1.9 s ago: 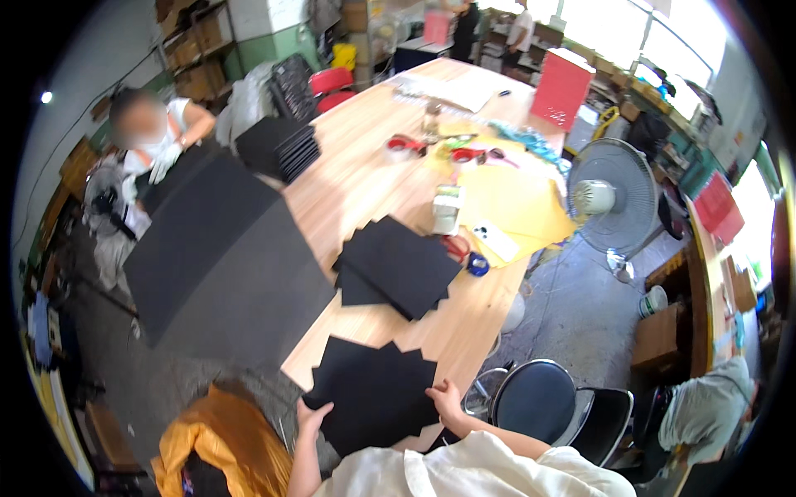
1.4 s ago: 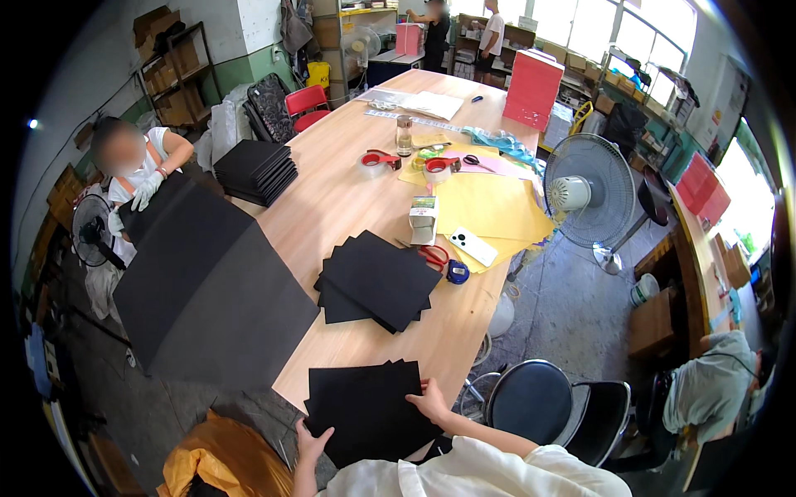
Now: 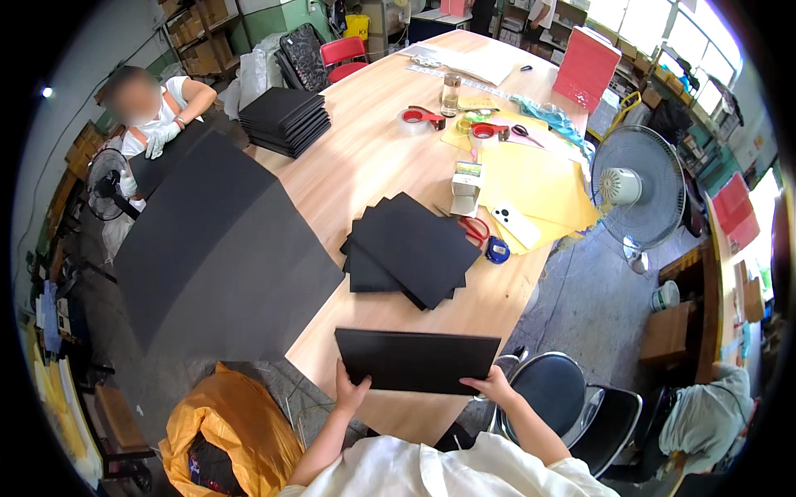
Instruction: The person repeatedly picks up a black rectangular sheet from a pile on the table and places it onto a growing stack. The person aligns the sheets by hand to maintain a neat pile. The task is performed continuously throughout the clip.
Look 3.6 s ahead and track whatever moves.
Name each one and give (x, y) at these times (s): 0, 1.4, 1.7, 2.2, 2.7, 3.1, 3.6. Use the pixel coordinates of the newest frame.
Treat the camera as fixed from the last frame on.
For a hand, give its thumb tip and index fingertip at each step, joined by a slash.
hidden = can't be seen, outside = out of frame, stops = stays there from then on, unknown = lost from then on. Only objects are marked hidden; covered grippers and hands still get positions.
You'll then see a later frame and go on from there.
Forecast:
bundle of black sheets: (417, 362) (412, 245) (404, 240) (371, 238) stops
black rectangular sheet: hidden hidden hidden (142, 255) (138, 264) (125, 264) (117, 269)
left hand: (370, 376)/(351, 350) (375, 251)/(358, 225) (384, 330)/(376, 300) (197, 385)/(157, 374) (186, 364)/(146, 339) (183, 360)/(137, 336) (187, 367)/(133, 343)
right hand: (462, 380)/(463, 371) (443, 264)/(470, 243) (448, 264)/(472, 243) (191, 333)/(162, 318) (170, 338)/(155, 326) (155, 329)/(151, 320) (151, 329)/(149, 323)

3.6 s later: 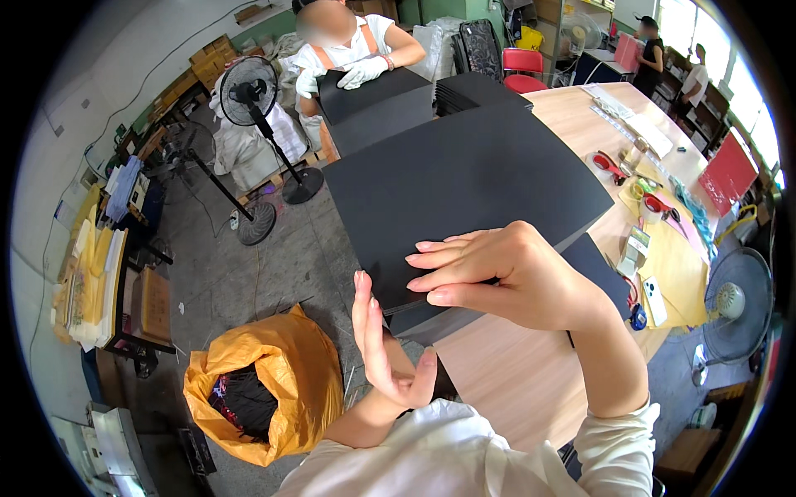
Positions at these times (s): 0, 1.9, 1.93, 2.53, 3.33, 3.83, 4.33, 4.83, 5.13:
black rectangular sheet: (460, 196) (480, 200) (495, 194) (535, 388) (526, 393) stops
black rectangular sheet: hidden hidden hidden (475, 209) (465, 209) (466, 204) (465, 203) stops
left hand: (432, 349)/(368, 297) (399, 312)/(385, 286) (400, 303)/(397, 284) (357, 369)/(327, 342) (391, 348)/(372, 301) (389, 350)/(364, 297) (406, 347)/(373, 293) stops
right hand: (440, 295)/(426, 283) (438, 299)/(429, 274) (442, 301)/(432, 270) (507, 417)/(506, 406) (445, 315)/(423, 290) (441, 297)/(428, 285) stops

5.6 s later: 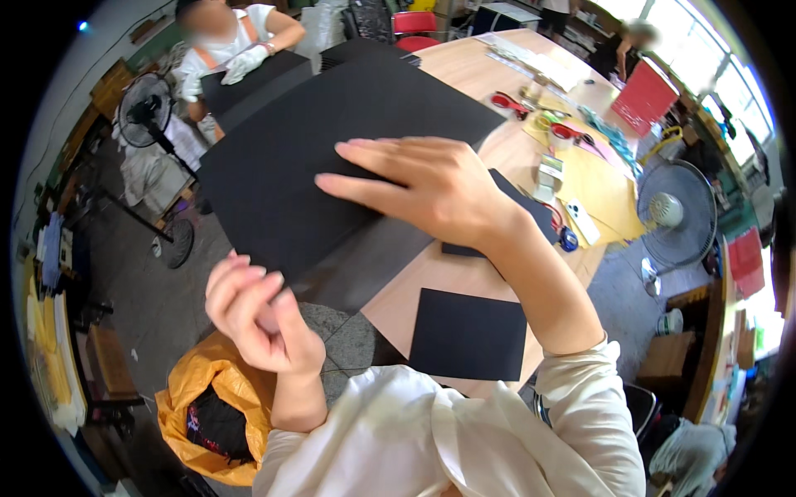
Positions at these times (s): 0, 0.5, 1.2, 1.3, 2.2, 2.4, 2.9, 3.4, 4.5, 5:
black rectangular sheet: (342, 162) (469, 344) (467, 338) stops
black rectangular sheet: hidden (339, 165) (336, 160) (333, 161) (331, 151) stops
left hand: (278, 292)/(269, 277) (259, 320)/(242, 307) (272, 318)/(253, 281) (269, 318)/(252, 282) (294, 303)/(251, 259) (305, 309)/(270, 281) (312, 314)/(253, 276) (314, 313)/(254, 273) (289, 285)/(221, 268) (283, 276)/(209, 264)
right hand: (380, 194)/(338, 171) (457, 385)/(453, 367) (334, 263)/(295, 240) (332, 263)/(298, 239) (323, 250)/(299, 232) (316, 248)/(298, 234) unknown

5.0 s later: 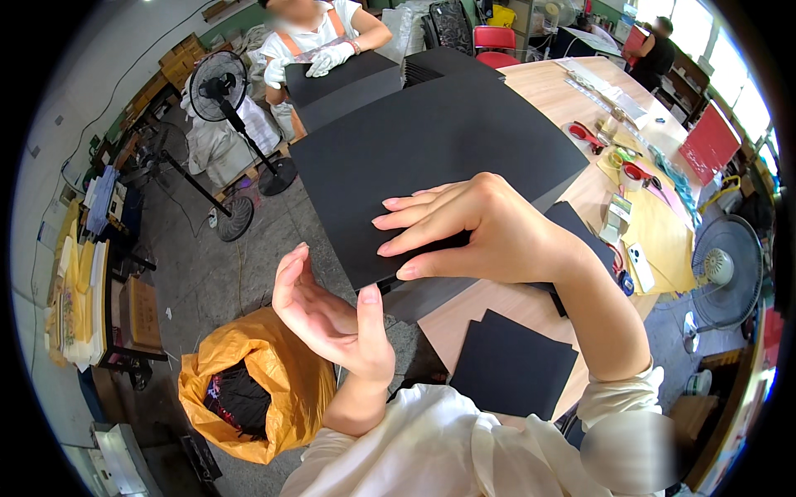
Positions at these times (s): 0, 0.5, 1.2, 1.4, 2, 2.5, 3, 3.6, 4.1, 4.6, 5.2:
black rectangular sheet: (432, 166) (431, 164) (495, 240) (559, 320) (515, 369) stops
left hand: (370, 285)/(292, 260) (359, 274)/(296, 252) (430, 390)/(440, 402) (451, 377)/(457, 376) (455, 353)/(448, 348) (344, 327)/(336, 285) (354, 327)/(336, 263) (376, 297)/(322, 274) (393, 284)/(344, 261) (390, 283)/(340, 253) (344, 303)/(275, 281)
right hand: (418, 274)/(395, 245) (415, 265)/(392, 239) (561, 261)/(544, 228) (572, 378)/(565, 366) (512, 376)/(513, 364) (420, 281)/(401, 256) (416, 261)/(403, 246) (412, 265)/(372, 253) (410, 262)/(366, 229) (410, 260)/(367, 218) (443, 248)/(411, 221)

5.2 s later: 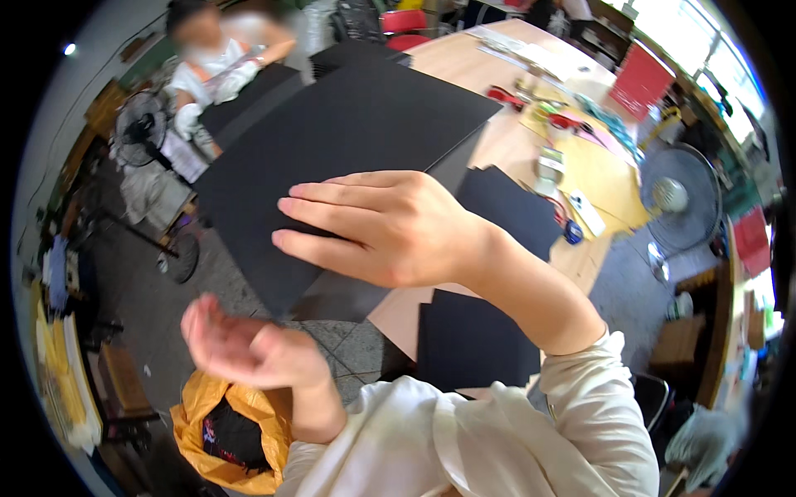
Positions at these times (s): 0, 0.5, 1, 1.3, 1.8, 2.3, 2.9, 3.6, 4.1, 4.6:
black rectangular sheet: (336, 168) (494, 340) (487, 341) (499, 354) (524, 341) (502, 345) (528, 229) (526, 237) (504, 222) (500, 190)
left hand: (255, 322)/(195, 315) (410, 348)/(406, 352) (445, 336)/(427, 308) (464, 332)/(452, 301) (476, 321)/(477, 292) (456, 332)/(455, 309) (479, 216)/(468, 195) (482, 258)/(468, 224) (466, 242)/(454, 220) (482, 309)/(493, 293)
right hand: (334, 247)/(293, 229) (472, 389)/(464, 375) (548, 332)/(575, 336) (530, 381)/(530, 380) (549, 382)/(554, 375) (528, 374)/(530, 364) (556, 266)/(568, 254) (560, 271)/(574, 252) (538, 240)/(553, 220) (542, 195)/(564, 172)

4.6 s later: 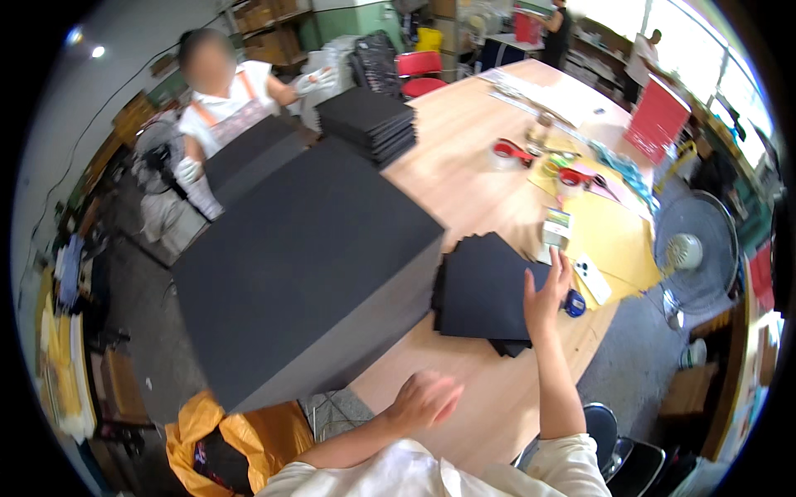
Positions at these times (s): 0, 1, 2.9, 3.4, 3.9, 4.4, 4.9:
black rectangular sheet: (298, 261) (270, 272) (234, 293) (226, 300) (254, 321) (454, 418) (348, 494)
left hand: (451, 397)/(460, 387) (253, 434)/(203, 383) (258, 438)/(201, 394) (254, 439)/(205, 395) (235, 427)/(231, 420) (204, 403)/(194, 395) (228, 420)/(214, 401)
right hand: (530, 274)/(554, 249) (253, 376)/(245, 361) (248, 369)/(247, 362) (248, 370)/(247, 363) (317, 353)/(272, 340) (433, 460)/(433, 438) (270, 407)/(237, 380)

